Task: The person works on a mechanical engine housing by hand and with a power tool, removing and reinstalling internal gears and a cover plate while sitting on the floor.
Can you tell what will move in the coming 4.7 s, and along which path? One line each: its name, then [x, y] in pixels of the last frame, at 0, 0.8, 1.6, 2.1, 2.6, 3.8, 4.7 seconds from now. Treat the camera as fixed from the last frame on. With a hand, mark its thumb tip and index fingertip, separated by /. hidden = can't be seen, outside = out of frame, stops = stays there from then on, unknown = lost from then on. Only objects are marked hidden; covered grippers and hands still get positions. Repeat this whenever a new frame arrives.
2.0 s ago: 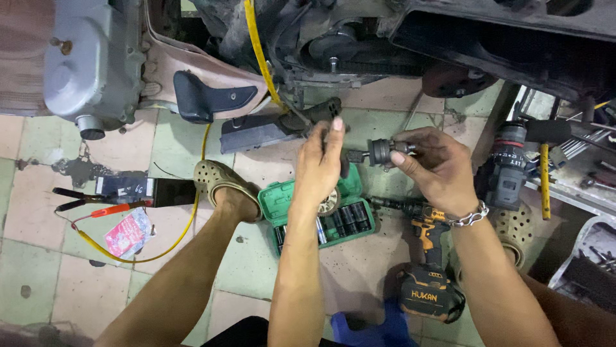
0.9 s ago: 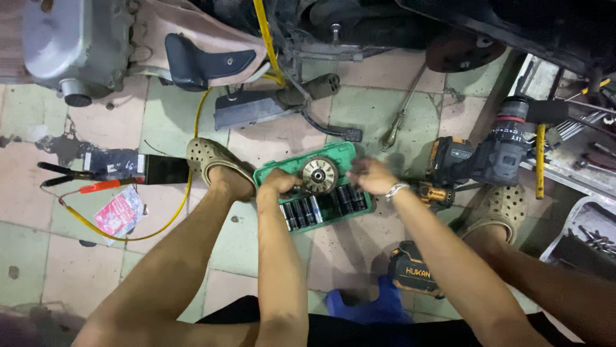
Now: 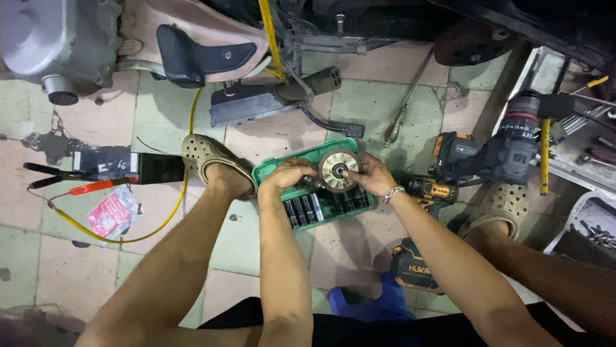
round finned metal pulley plate: [340, 171] [342, 176] [374, 201] [322, 294] hidden hidden hidden
silver engine transmission cover: [62, 35] [62, 35] [62, 35] [62, 35] outside [290, 180] [276, 191]
left hand: [314, 172]/[313, 166] [310, 172]/[305, 175] [339, 139]/[324, 131] [230, 109]/[211, 104] [140, 46]/[25, 2] [294, 210]/[309, 200] [297, 218]/[313, 202]
right hand: [342, 173]/[347, 158] [335, 185]/[345, 175] [348, 192]/[356, 176] [330, 191]/[336, 173] [311, 183]/[317, 165] [371, 229]/[361, 197] [375, 236]/[363, 199]

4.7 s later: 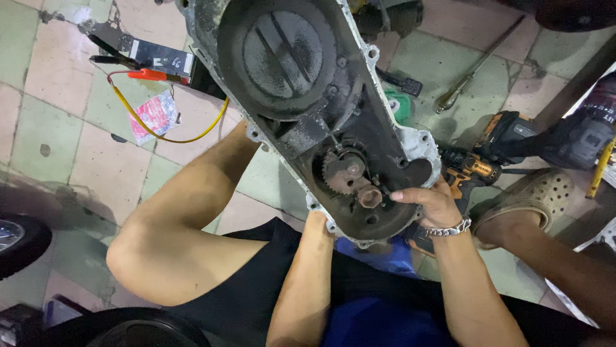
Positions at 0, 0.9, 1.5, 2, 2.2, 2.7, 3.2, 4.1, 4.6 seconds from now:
silver engine transmission cover: [313, 116] [311, 118] [328, 126] [343, 126] [342, 126] [327, 124] stops
left hand: [322, 159]/[343, 148] [331, 159]/[355, 146] [334, 165]/[352, 156] [322, 160]/[339, 152] [319, 162]/[338, 152] [338, 168]/[355, 153] [337, 169]/[363, 159] [342, 169]/[367, 160] [344, 167]/[370, 159]
right hand: [400, 197]/[399, 157] [391, 198]/[398, 151] [394, 175]/[398, 144] [403, 164]/[392, 160] [399, 168]/[391, 158] [394, 188]/[400, 147] [399, 192]/[407, 144] [402, 199]/[416, 140] [401, 197]/[419, 140]

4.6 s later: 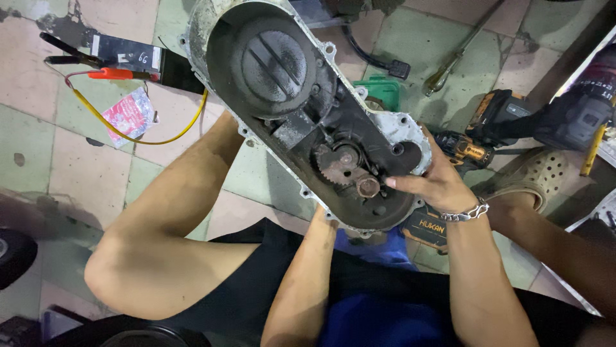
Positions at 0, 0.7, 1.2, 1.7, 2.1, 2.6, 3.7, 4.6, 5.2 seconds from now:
silver engine transmission cover: [307, 116] [313, 117] [317, 118] [317, 117] [317, 117] [319, 117] [319, 117] [322, 118] [343, 127]
left hand: [331, 159]/[356, 147] [332, 157]/[358, 147] [338, 160]/[362, 149] [337, 160]/[359, 150] [328, 157]/[354, 146] [329, 157]/[354, 146] [332, 159]/[355, 148] [327, 157]/[345, 148] [339, 162]/[350, 158]
right hand: [389, 184]/[403, 123] [391, 184]/[402, 122] [388, 180]/[400, 120] [388, 179]/[398, 123] [388, 180]/[396, 123] [388, 178]/[396, 121] [389, 179]/[396, 122] [393, 177]/[395, 127] [412, 161]/[401, 149]

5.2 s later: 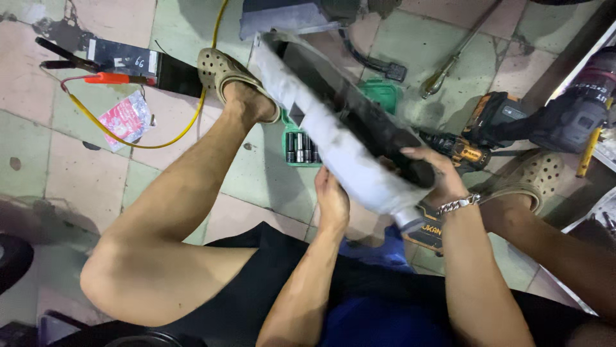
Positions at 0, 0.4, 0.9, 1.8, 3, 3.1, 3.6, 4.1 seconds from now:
silver engine transmission cover: [342, 127] [347, 130] [348, 131] [333, 140] [327, 139] [327, 138] [326, 140] [335, 152]
left hand: [338, 162]/[348, 159] [354, 164]/[347, 164] [353, 167]/[346, 170] [303, 145]/[316, 138] [293, 150]/[304, 139] [293, 152]/[304, 142] [293, 155]/[303, 143] [295, 151]/[312, 143]
right hand: [410, 161]/[399, 150] [408, 153]/[377, 169] [410, 159]/[377, 170] [404, 188]/[406, 133] [410, 177]/[402, 131] [410, 175]/[404, 131] [411, 176]/[405, 132] [401, 159]/[399, 131]

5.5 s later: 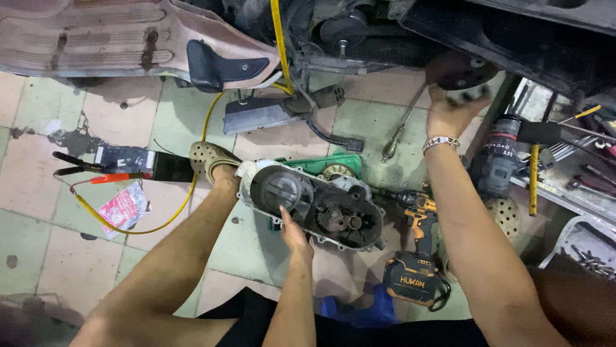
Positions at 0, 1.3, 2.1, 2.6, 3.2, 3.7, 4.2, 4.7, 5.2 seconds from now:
dark cylindrical starter drive gear with shaft: hidden hidden hidden [313, 183] [313, 183] [305, 182] [281, 165] [292, 176] [296, 179]
silver engine transmission cover: [310, 203] [310, 206] [253, 221] [232, 202] [214, 168] [215, 180] stops
left hand: [280, 208]/[292, 209] [282, 209]/[292, 211] [232, 213]/[250, 194] [230, 181]/[239, 184] [243, 167]/[193, 164] [302, 187]/[300, 174] [285, 172]/[268, 160] [294, 198]/[270, 174] [299, 201]/[272, 179]
right hand: [434, 86]/[478, 88] [356, 110]/[354, 109] [302, 187]/[305, 187] [275, 213]/[277, 214] [302, 222]/[304, 218] [317, 184]/[320, 180] [303, 163]/[291, 157] [305, 180]/[297, 160] [309, 176]/[304, 161]

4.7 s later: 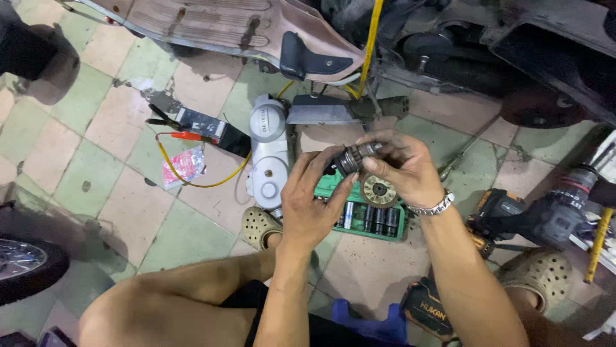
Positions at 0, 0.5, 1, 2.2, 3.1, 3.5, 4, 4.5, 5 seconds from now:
right hand: [365, 164]/[361, 144] [371, 162]/[368, 147] [370, 146]/[372, 154] [375, 156]/[364, 145] [376, 170]/[369, 133] [361, 159]/[356, 158] [377, 158]/[367, 148] [376, 168]/[371, 152] [363, 160]/[357, 163]

